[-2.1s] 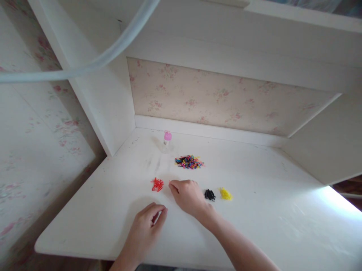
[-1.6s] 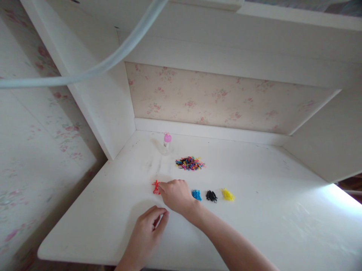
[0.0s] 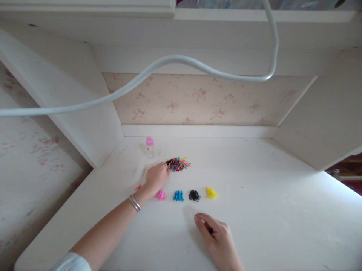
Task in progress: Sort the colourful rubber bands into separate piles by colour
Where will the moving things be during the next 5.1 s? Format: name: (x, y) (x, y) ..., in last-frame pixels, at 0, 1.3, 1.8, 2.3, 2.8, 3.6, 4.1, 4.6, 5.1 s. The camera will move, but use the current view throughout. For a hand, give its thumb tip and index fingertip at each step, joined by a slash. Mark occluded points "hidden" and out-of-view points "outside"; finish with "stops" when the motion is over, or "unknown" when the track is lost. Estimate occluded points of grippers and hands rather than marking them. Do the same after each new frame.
pink rubber band: (169, 169) (156, 195) hidden hidden hidden hidden hidden hidden hidden
pink rubber band: hidden hidden hidden hidden (178, 172) (165, 194) hidden hidden hidden
left hand: (169, 169)/(168, 170) (154, 197)/(155, 197) (142, 210)/(144, 212) (137, 211)/(138, 216) (137, 211)/(139, 216) (138, 211)/(142, 214) (138, 212)/(140, 216) (161, 197)/(163, 202) (184, 174)/(179, 175)
right hand: (198, 219)/(194, 222) (195, 219)/(193, 221) (191, 217)/(190, 222) (182, 176)/(182, 175) (178, 171)/(180, 174) (169, 195)/(172, 203) (169, 199)/(171, 205) (201, 222)/(199, 223) (203, 226)/(197, 226)

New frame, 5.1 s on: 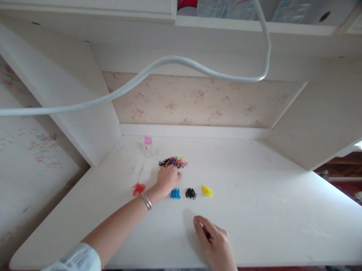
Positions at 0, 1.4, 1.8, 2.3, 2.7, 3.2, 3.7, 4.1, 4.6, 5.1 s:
blue rubber band: hidden hidden hidden hidden (174, 169) (179, 171) (179, 171) (177, 174) (173, 194) hidden
left hand: (181, 173)/(176, 174) (178, 180)/(181, 183) (138, 203)/(141, 201) (135, 208)/(140, 205) (136, 209)/(141, 206) (137, 209)/(143, 205) (137, 209)/(143, 206) (137, 210)/(143, 206) (138, 210)/(143, 208) (151, 196)/(154, 197)
right hand: (198, 221)/(193, 222) (195, 224)/(192, 223) (189, 213)/(187, 216) (173, 171)/(176, 174) (174, 169)/(175, 171) (182, 171)/(180, 171) (179, 173)/(181, 173) (178, 174)/(180, 178) (176, 192)/(177, 201) (193, 210)/(191, 211)

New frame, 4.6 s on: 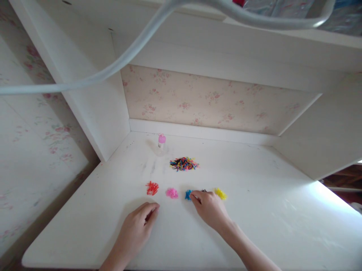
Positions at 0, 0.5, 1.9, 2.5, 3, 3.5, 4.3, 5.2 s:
pink rubber band: hidden hidden (178, 171) (171, 192) (170, 194) hidden hidden hidden
left hand: (157, 210)/(161, 207) (170, 196)/(172, 197) (176, 174)/(174, 176) (169, 196)/(167, 199) (168, 198)/(168, 198) (163, 209)/(164, 213) (162, 210)/(163, 214) (164, 208)/(165, 213)
right hand: (194, 194)/(193, 202) (213, 213)/(209, 214) (218, 219)/(210, 220) (214, 219)/(208, 219) (214, 219)/(207, 219) (200, 182)/(197, 184) (182, 178)/(183, 185) (188, 201)/(186, 209)

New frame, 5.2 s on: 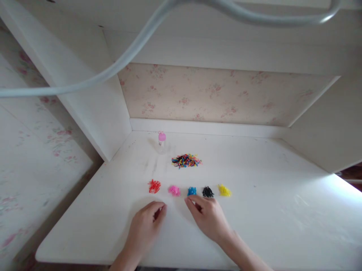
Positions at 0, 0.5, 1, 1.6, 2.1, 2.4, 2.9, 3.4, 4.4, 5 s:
blue rubber band: hidden (179, 168) (179, 166) (195, 189) (193, 190) hidden hidden hidden hidden hidden
blue rubber band: hidden hidden hidden hidden hidden hidden hidden (196, 164) (195, 180) (196, 186)
left hand: (165, 206)/(166, 212) (179, 172)/(178, 173) (180, 168)/(179, 170) (193, 189)/(193, 192) (191, 192)/(192, 194) (168, 203)/(170, 204) (161, 207)/(163, 206) (162, 208)/(165, 207) (164, 209)/(166, 211) (164, 210)/(166, 211)
right hand: (189, 200)/(188, 207) (211, 214)/(206, 218) (212, 216)/(206, 220) (212, 216)/(206, 221) (212, 216)/(206, 219) (211, 203)/(208, 211) (200, 166)/(199, 165) (200, 165)/(199, 166) (200, 181)/(198, 186) (201, 184)/(204, 193)

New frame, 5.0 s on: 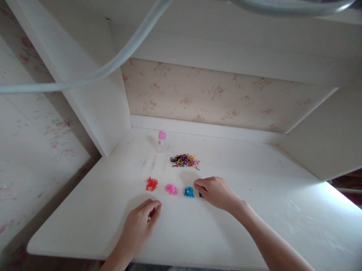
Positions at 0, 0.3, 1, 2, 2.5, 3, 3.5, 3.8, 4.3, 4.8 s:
blue rubber band: (193, 186) (190, 191) (188, 192) (188, 192) hidden hidden hidden hidden hidden hidden
blue rubber band: (198, 169) (198, 169) (198, 169) (198, 169) (198, 169) (198, 169) (198, 169) (199, 168) (202, 174) (191, 192)
right hand: (198, 185)/(201, 193) (192, 193)/(192, 195) (193, 194)/(194, 202) (194, 194)/(194, 202) (202, 193)/(198, 194) (260, 269)/outside (207, 175)/(203, 173) (202, 169)/(200, 171) (207, 176)/(205, 182) (193, 191)/(194, 197)

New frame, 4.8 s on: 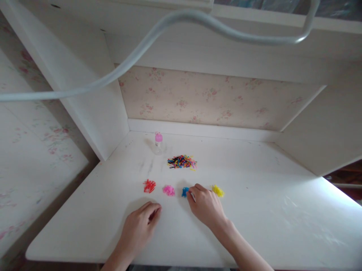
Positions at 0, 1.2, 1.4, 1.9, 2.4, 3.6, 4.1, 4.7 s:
yellow rubber band: (192, 169) (203, 171) (220, 186) hidden hidden hidden hidden hidden
black rubber band: hidden hidden hidden hidden hidden (182, 156) (207, 183) hidden
left hand: (159, 210)/(162, 212) (201, 172)/(201, 175) (217, 185)/(215, 188) (203, 172)/(202, 175) (184, 167)/(182, 169) (184, 160)/(182, 160) (210, 180)/(209, 181) (209, 176)/(208, 179)
right hand: (190, 191)/(191, 197) (227, 214)/(224, 224) (226, 214)/(224, 224) (225, 213)/(223, 224) (222, 212)/(221, 222) stops

